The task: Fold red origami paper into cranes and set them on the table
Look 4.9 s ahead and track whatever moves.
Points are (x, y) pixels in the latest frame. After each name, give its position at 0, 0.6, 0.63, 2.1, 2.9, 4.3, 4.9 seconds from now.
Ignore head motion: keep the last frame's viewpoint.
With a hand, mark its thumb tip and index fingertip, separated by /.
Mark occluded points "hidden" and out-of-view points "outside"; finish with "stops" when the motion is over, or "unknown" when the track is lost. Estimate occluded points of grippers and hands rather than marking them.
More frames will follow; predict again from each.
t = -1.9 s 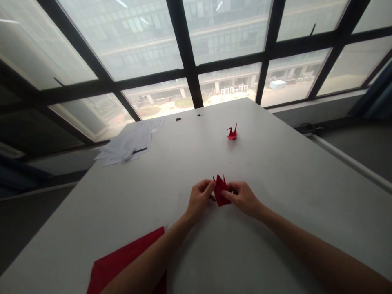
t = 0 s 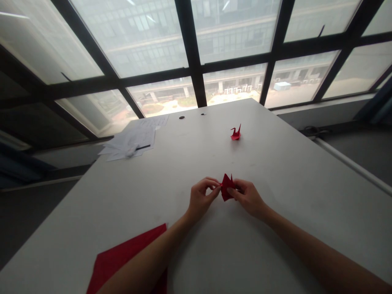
left hand: (221, 188)/(219, 188) (222, 188)/(218, 185) (222, 188)/(218, 184) (221, 185)/(221, 184) (221, 186)/(217, 177) (222, 185)/(221, 182) (222, 187)/(221, 189)

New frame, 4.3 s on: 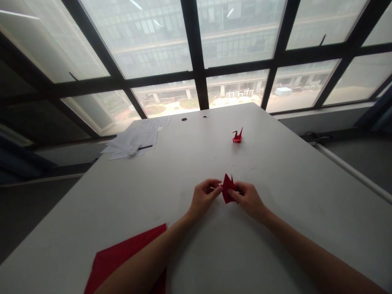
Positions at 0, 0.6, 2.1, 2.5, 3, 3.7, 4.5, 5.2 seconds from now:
right hand: (228, 190)/(227, 192) (228, 193)/(227, 194) (230, 187)/(229, 182) (230, 186)/(234, 185) (228, 190)/(229, 188) (230, 190)/(229, 187) (229, 190)/(236, 190) (228, 191)/(234, 188)

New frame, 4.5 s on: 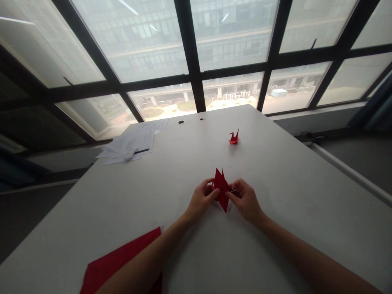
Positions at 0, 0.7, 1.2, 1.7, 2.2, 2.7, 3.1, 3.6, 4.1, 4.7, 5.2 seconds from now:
left hand: (220, 189)/(218, 180) (223, 196)/(220, 187) (222, 193)/(216, 182) (223, 195)/(218, 183) (221, 194)/(221, 192) (222, 194)/(223, 192) (222, 194)/(222, 196) (222, 194)/(222, 194) (220, 190)/(219, 194) (216, 187)/(218, 189) (217, 187)/(218, 188)
right hand: (226, 192)/(233, 192) (225, 193)/(231, 190) (225, 192)/(231, 188) (226, 193)/(224, 184) (224, 193)/(224, 189) (224, 192)/(225, 194) (224, 192)/(226, 195) (227, 190)/(227, 195) (226, 190)/(227, 195) (224, 193)/(222, 190) (221, 197)/(221, 196)

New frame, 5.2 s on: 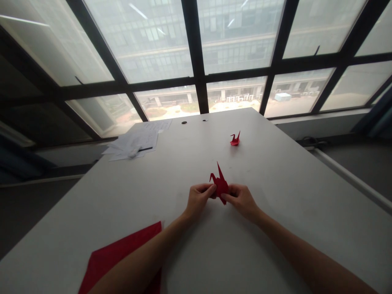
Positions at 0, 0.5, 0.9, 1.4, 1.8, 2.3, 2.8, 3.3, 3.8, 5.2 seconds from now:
red origami crane: (220, 186) (219, 188) (216, 187) (220, 191) (220, 191) (220, 193) (216, 196) (225, 209) (229, 207) (253, 139)
left hand: (217, 186)/(218, 187) (222, 191)/(221, 189) (219, 188)/(217, 188) (221, 191)/(220, 192) (219, 191)/(217, 195) (219, 189)/(219, 195) (224, 193)/(223, 191) (211, 183)/(216, 177) (220, 197)/(227, 195) (213, 188)/(219, 188)
right hand: (221, 195)/(220, 195) (219, 197)/(219, 191) (217, 202)/(217, 191) (225, 189)/(222, 190) (224, 189)/(222, 192) (225, 187)/(223, 187) (226, 181)/(226, 178) (235, 184)/(234, 188) (240, 191)/(240, 183) (254, 135)/(255, 135)

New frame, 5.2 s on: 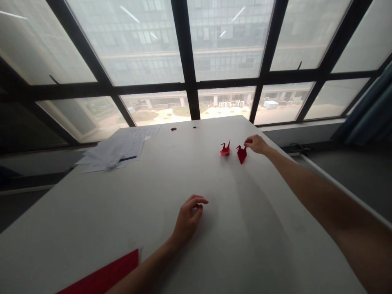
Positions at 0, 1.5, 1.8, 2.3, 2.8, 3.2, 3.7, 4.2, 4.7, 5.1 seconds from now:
red origami crane: (225, 150) (225, 154) (222, 155) (205, 190) (202, 200) (203, 203) (210, 177) (230, 152) stops
left hand: (201, 206)/(208, 205) (202, 207)/(209, 206) (203, 207)/(210, 206) (203, 201)/(193, 184) (205, 205)/(206, 201) (200, 202)/(202, 204) (197, 197)/(193, 184) (189, 194)/(192, 187) stops
right hand: (245, 144)/(245, 144) (227, 149)/(225, 136) (225, 152)/(219, 135) (208, 183)/(198, 162) (207, 201)/(206, 200) (207, 203)/(206, 205) (215, 164)/(215, 165) (234, 145)/(233, 145) stops

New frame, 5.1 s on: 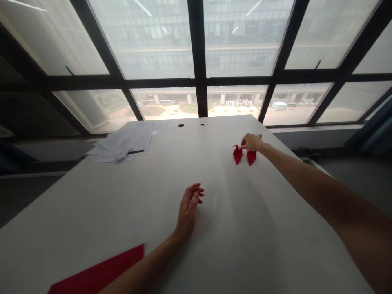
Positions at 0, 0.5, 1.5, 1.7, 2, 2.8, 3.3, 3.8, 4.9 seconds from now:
red paper sheet: (104, 275) (104, 275) (220, 240) (237, 225) (245, 208) (243, 197) (243, 196) (245, 196) (242, 193)
left hand: (197, 193)/(200, 186) (212, 193)/(216, 186) (197, 244)/(201, 218) (217, 225)/(217, 199) (234, 211)/(233, 188) (232, 205)/(231, 180) (228, 197)/(231, 181) (228, 194)/(232, 190) (224, 190)/(226, 190)
right hand: (242, 147)/(242, 146) (259, 155)/(256, 155) (244, 240)/(233, 227) (258, 225)/(246, 211) (252, 201)/(246, 189) (250, 199)/(244, 185) (252, 193)/(244, 184) (254, 191)/(249, 190) (258, 188)/(256, 188)

